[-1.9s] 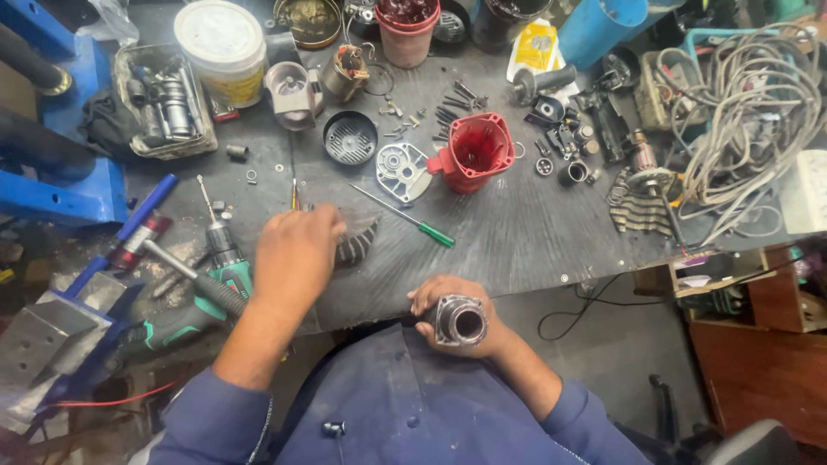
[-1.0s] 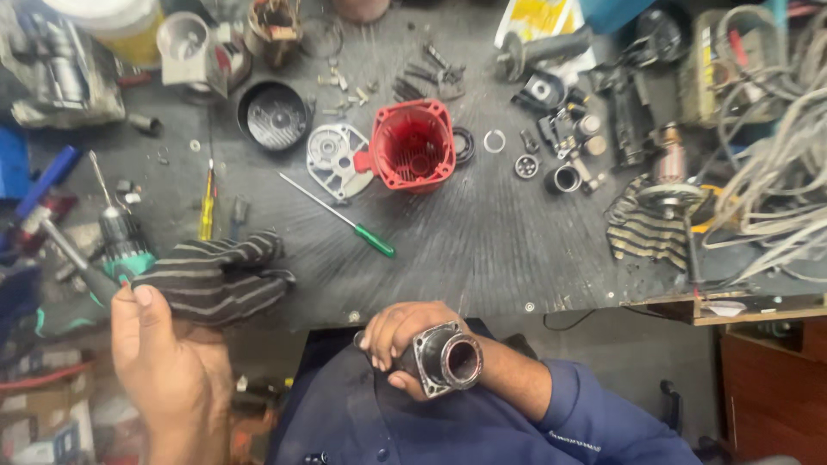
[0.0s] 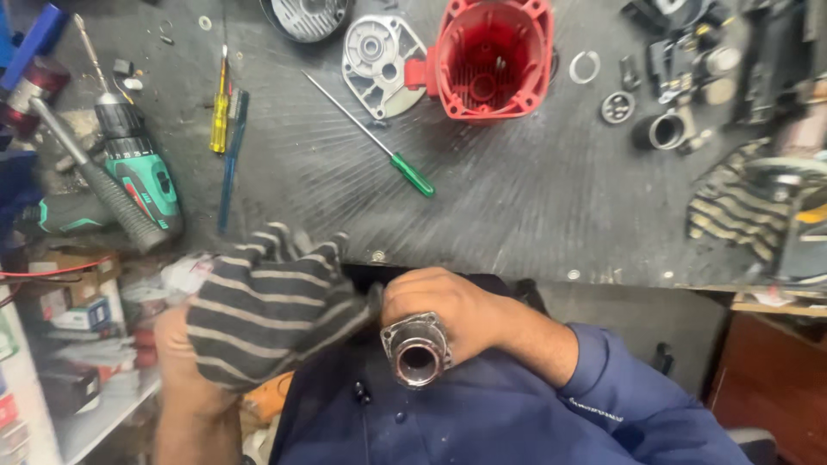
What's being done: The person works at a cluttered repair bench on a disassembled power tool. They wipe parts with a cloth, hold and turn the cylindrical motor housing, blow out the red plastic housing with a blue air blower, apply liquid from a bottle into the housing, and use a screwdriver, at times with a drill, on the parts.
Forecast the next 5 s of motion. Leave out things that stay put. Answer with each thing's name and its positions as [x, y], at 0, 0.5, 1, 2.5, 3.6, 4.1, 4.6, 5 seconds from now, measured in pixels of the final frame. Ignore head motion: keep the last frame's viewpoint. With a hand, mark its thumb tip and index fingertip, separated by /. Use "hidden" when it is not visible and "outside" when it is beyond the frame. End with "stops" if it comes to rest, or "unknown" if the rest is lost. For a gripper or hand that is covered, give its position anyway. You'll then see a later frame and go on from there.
dark striped cloth: [269, 310] [365, 326] [357, 279] [319, 362] [426, 296] [416, 216] [393, 272] [419, 276]
cylindrical metal tool barrel: [415, 349] [420, 321] [407, 302] [496, 314] hidden hidden hidden hidden
green-handled screwdriver: [381, 146] [381, 146] [381, 146] [381, 146] [381, 146] [380, 221] [378, 436] hidden
left hand: [227, 293]/[248, 263] [326, 413]/[325, 393] [344, 340]/[338, 334] [436, 387]/[390, 375] [380, 221]/[397, 144] [436, 174]/[452, 144] unknown
right hand: [401, 367]/[393, 334] [408, 331]/[411, 300] [408, 306]/[401, 277] [451, 307]/[469, 294] [471, 360]/[412, 268] [393, 296]/[392, 232] [403, 339]/[386, 285] [429, 381]/[397, 306]

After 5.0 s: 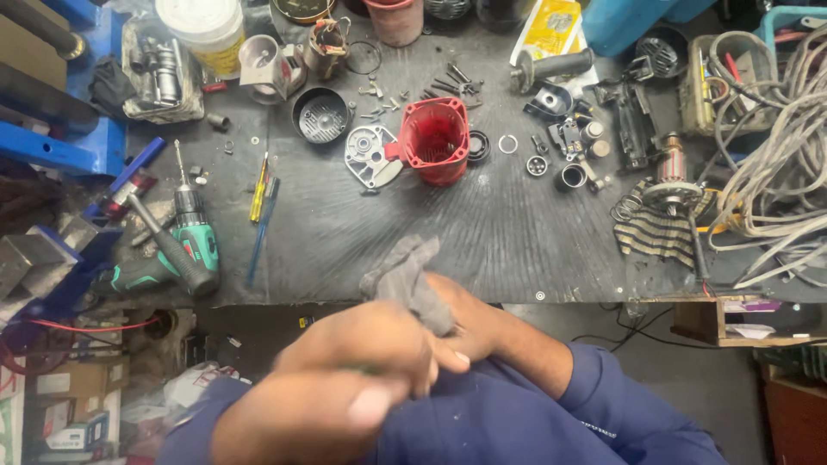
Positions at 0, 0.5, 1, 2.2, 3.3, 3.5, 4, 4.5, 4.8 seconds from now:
dark striped cloth: [407, 278] [411, 275] [413, 290] [420, 309] [387, 335] [439, 327] [425, 317] [407, 312] [409, 316]
green-handled screwdriver: [368, 368] [366, 367] [374, 365] [376, 370] [384, 366] [384, 369] [383, 376] [381, 383] [344, 328]
left hand: [404, 394]/[404, 376] [390, 384]/[399, 372] [380, 454]/[354, 440] outside [382, 432]/[384, 422] [416, 396]/[406, 384] [391, 408]/[389, 390] outside outside/[373, 452]
right hand: [421, 355]/[394, 306] [399, 358]/[393, 319] [402, 351]/[384, 308] [410, 358]/[400, 340] [404, 368]/[399, 288] [407, 369]/[396, 295] [404, 365]/[390, 279] [406, 359]/[405, 284] [427, 367]/[401, 294]

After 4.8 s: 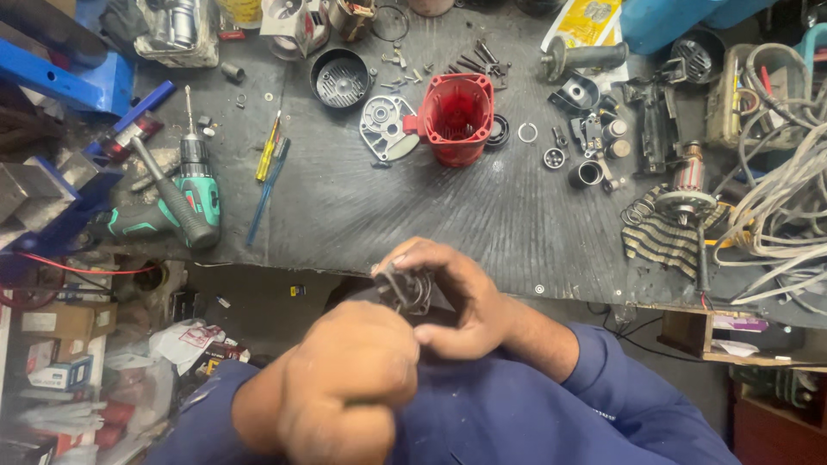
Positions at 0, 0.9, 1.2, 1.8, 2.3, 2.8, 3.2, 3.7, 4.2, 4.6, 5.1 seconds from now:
dark striped cloth: [403, 289] [404, 295] [400, 292] [482, 249] [533, 221] stops
cylindrical metal tool barrel: [419, 294] [368, 297] [388, 293] [344, 292] [335, 312] [383, 342] [409, 330] [423, 324] [404, 264] [402, 234] [403, 240]
green-handled screwdriver: [343, 294] [292, 207] [352, 207] stops
left hand: [383, 448]/[360, 408] [363, 245]/[380, 177] [411, 333]/[417, 246] [366, 330]/[371, 267] [354, 342]/[348, 272] [362, 353]/[372, 280] [385, 345]/[388, 280] [393, 335]/[397, 306] [342, 286]/[326, 255] [316, 268]/[315, 236] [348, 262]/[351, 235]
right hand: [418, 337]/[400, 264] [405, 293]/[377, 294] [385, 280]/[366, 283] unknown

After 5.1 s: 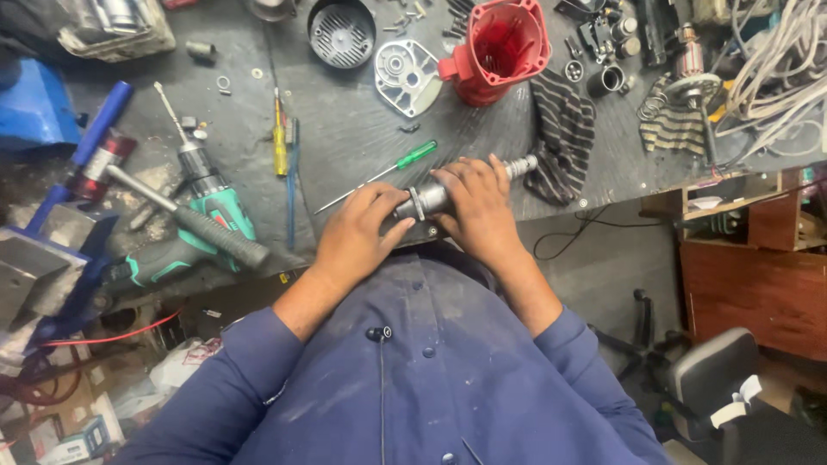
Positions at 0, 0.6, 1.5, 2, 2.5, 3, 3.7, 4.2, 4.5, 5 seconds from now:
dark striped cloth: [562, 136] [561, 116] [310, 245] [425, 199] [415, 206] [462, 158] [310, 164] [263, 162] stops
cylindrical metal tool barrel: [459, 189] [472, 181] [473, 183] [477, 192] [476, 189] [503, 164] [476, 166] stops
red plastic housing: [499, 52] [499, 52] [499, 52] [499, 52] [499, 52] [499, 52] [499, 52] [535, 210] [513, 252] [484, 278]
left hand: [409, 226]/[404, 199] [408, 218]/[404, 197] [389, 235]/[369, 232] [436, 214]/[419, 194] [412, 174]/[401, 184] [474, 168]/[471, 152] [320, 136]/[299, 105] [461, 235]/[448, 140] [473, 274]/[460, 189] [452, 301]/[439, 225]
right hand: [435, 219]/[435, 172] [544, 166]/[570, 133] [498, 215]/[484, 179] [472, 218]/[467, 175] [468, 207]/[467, 171] [489, 193]/[478, 156] [489, 133]/[545, 70] [514, 194]/[547, 147] [482, 252]/[509, 200] [461, 276]/[478, 227]

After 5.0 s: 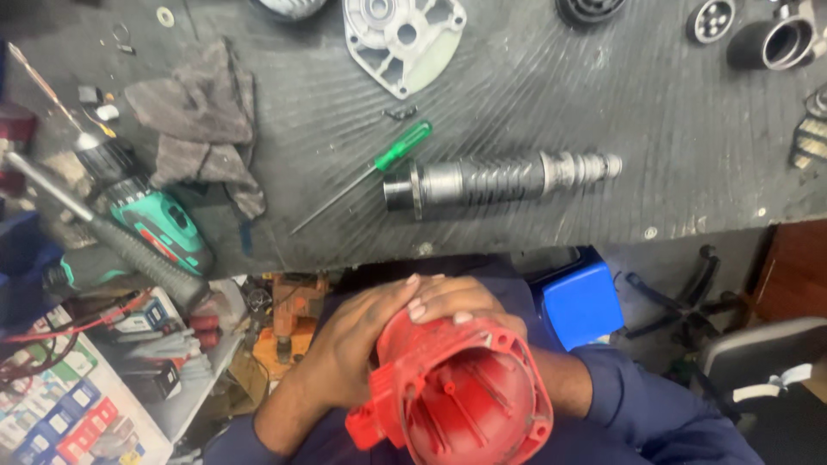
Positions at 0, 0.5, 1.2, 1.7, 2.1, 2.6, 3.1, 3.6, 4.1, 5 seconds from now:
red plastic housing: [455, 387] [441, 354] [449, 276] [530, 262] [617, 258] [669, 335] [646, 326] [442, 336] [499, 333] [525, 343]
blue air blower: hidden hidden hidden outside outside outside outside [744, 360] [755, 415] hidden
left hand: [423, 370]/[414, 282] [424, 382]/[403, 274] [439, 354]/[441, 253] [534, 324]/[505, 211] [621, 314]/[598, 223] [699, 391]/[645, 281] [646, 375]/[640, 273] [450, 370]/[449, 287] [488, 370]/[489, 293] [524, 385]/[513, 292]
right hand: [424, 377]/[461, 317] [466, 361]/[449, 288] [505, 288]/[505, 250] [621, 328]/[632, 325] outside outside outside [794, 369]/[779, 343] [762, 443]/[762, 402] unknown

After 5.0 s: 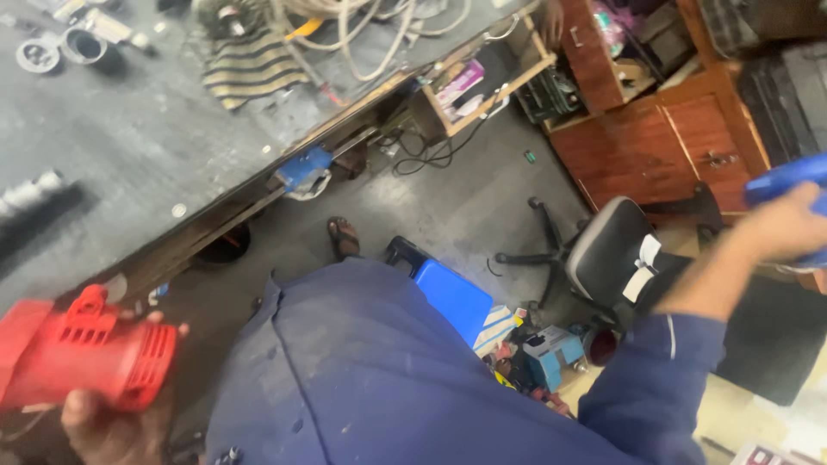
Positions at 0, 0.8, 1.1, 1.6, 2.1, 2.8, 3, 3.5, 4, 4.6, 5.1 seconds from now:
red plastic housing: [88, 355] [59, 356] [107, 365] [150, 359] [146, 356] [217, 335] [230, 328] [241, 316] [187, 298] [230, 254] [197, 256]
blue air blower: hidden [405, 212] [383, 195] [376, 193] [382, 186] [384, 191] [382, 193] [386, 192] [444, 154] outside hidden
left hand: [77, 396]/[89, 319] [35, 392]/[61, 309] [76, 398]/[99, 333] [123, 383]/[144, 329] [156, 346]/[122, 331] [215, 351]/[176, 317] [235, 336]/[196, 307] [248, 320]/[207, 294] [210, 324]/[153, 289] [260, 277]/[198, 240] [256, 264]/[159, 254]

